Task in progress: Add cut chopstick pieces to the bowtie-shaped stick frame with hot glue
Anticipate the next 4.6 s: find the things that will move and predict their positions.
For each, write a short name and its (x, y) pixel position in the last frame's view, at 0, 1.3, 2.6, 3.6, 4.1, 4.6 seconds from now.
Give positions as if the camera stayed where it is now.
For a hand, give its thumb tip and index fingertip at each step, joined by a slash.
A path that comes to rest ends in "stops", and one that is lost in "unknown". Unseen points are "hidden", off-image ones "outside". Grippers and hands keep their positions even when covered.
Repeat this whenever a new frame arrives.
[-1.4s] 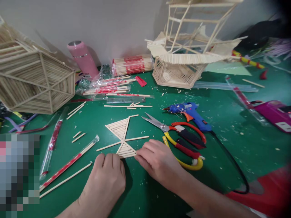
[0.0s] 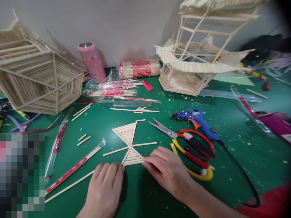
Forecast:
long bare wooden chopstick: (70, 187) (70, 187) (70, 187) (70, 187) (87, 173) (99, 180)
left hand: (122, 171)/(123, 167) (120, 174)/(124, 167) (121, 172)/(124, 167) (112, 182)/(112, 171) (74, 191)/(81, 183) (86, 200)/(94, 191)
right hand: (146, 162)/(145, 165) (148, 161)/(144, 165) (147, 163)/(144, 165) (147, 165)/(145, 158) (161, 168)/(156, 164) (160, 172)/(153, 168)

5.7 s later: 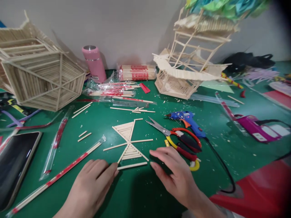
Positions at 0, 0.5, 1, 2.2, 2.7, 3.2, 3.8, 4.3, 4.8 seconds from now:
long bare wooden chopstick: (123, 168) (121, 164) (121, 164) (121, 163) (121, 164) (121, 163) (123, 163) stops
left hand: (113, 172)/(118, 166) (112, 167)/(119, 161) (112, 167)/(117, 162) (111, 166)/(118, 162) (111, 167)/(118, 164) (113, 165)/(119, 163) (116, 163)/(122, 163) stops
right hand: (155, 162)/(150, 153) (145, 160)/(142, 152) (146, 157)/(142, 153) stops

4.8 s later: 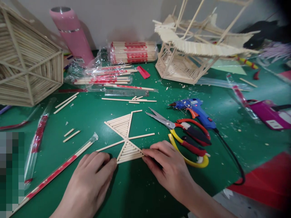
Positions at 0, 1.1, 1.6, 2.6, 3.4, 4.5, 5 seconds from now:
long bare wooden chopstick: (121, 162) (121, 162) (121, 162) (122, 163) (119, 176) (120, 154) (140, 179)
scissors with red and yellow handles: (181, 133) (181, 133) (181, 133) (181, 133) (181, 133) (182, 138) (140, 169)
left hand: (110, 167)/(119, 164) (112, 168)/(118, 164) (111, 169)/(118, 163) (111, 169)/(117, 165) (107, 187)/(116, 179) (115, 167)/(121, 160) (132, 194)/(140, 185)
right hand: (147, 156)/(141, 153) (147, 156)/(141, 152) (147, 156)/(142, 153) (147, 157)/(142, 155) (189, 150)/(187, 138) (194, 150)/(185, 131) (167, 188)/(150, 156)

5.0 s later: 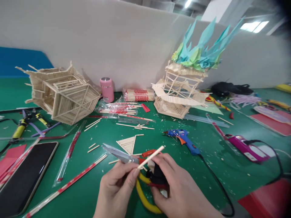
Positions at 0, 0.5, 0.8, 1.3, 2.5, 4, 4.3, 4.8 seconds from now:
long bare wooden chopstick: (142, 165) (140, 167) (142, 166) (139, 158) (130, 150) (127, 145) (123, 146) (126, 155)
scissors with red and yellow handles: (142, 170) (140, 173) (141, 172) (155, 157) (135, 165) (156, 150) (163, 166) (151, 176)
left hand: (139, 171)/(142, 168) (138, 173)/(140, 170) (140, 173)/(141, 167) (135, 161)/(138, 163) (127, 154)/(129, 152) (128, 148)/(130, 150) (122, 150)/(125, 150) (124, 159)/(126, 157)
right hand: (159, 185)/(148, 161) (160, 173)/(148, 164) (156, 186)/(147, 167) (158, 170)/(155, 153) (141, 177)/(139, 157) (153, 157)/(153, 146) (161, 178)/(160, 158) (152, 194)/(149, 165)

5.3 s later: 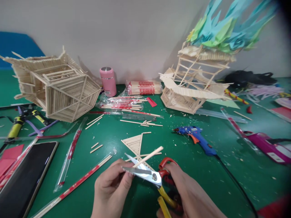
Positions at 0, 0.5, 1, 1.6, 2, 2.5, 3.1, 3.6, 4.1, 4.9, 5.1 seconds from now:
long bare wooden chopstick: (138, 163) (139, 166) (137, 165) (142, 171) (143, 168) (142, 170) (149, 180) (159, 202) outside (155, 193) (152, 186)
scissors with red and yellow handles: (162, 183) (163, 186) (162, 187) (165, 190) (166, 190) (165, 189) (171, 198) outside outside (175, 203) (171, 196)
left hand: (134, 170)/(138, 165) (134, 171)/(140, 168) (132, 173)/(138, 172) (136, 176)/(144, 177) (138, 173)/(143, 177) (138, 175)/(141, 180) (145, 186)/(146, 191) (156, 208)/(153, 212) outside (152, 203)/(150, 202) (150, 196)/(146, 198)
right hand: (164, 208)/(160, 175) (162, 207)/(163, 181) (166, 203)/(166, 191) (172, 206)/(167, 192) (169, 207)/(169, 193) (169, 207)/(168, 192) (177, 216)/(170, 197) outside/(179, 213) outside/(184, 216) outside/(173, 199) (172, 214)/(171, 192)

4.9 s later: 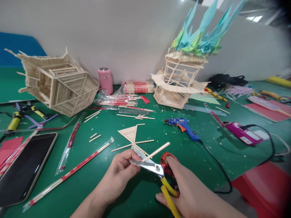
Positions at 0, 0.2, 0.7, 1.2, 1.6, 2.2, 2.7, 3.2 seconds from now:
long bare wooden chopstick: (146, 159) (144, 157) (141, 151) (142, 152) (141, 150) (143, 151) (144, 152) (145, 159)
scissors with red and yellow handles: (165, 176) (161, 171) (158, 168) (159, 169) (159, 167) (161, 169) (162, 170) (164, 176)
left hand: (144, 164)/(142, 168) (142, 162)/(140, 167) (137, 154)/(138, 160) (139, 155)/(139, 164) (138, 152)/(139, 159) (141, 154)/(141, 160) (141, 154)/(140, 162) (141, 157)/(140, 167)
right hand: (162, 194)/(163, 173) (162, 184)/(161, 168) (162, 179)/(158, 165) (162, 181)/(160, 167) (164, 177)/(158, 165) (166, 180)/(160, 167) (168, 183)/(160, 167) (168, 187)/(162, 170)

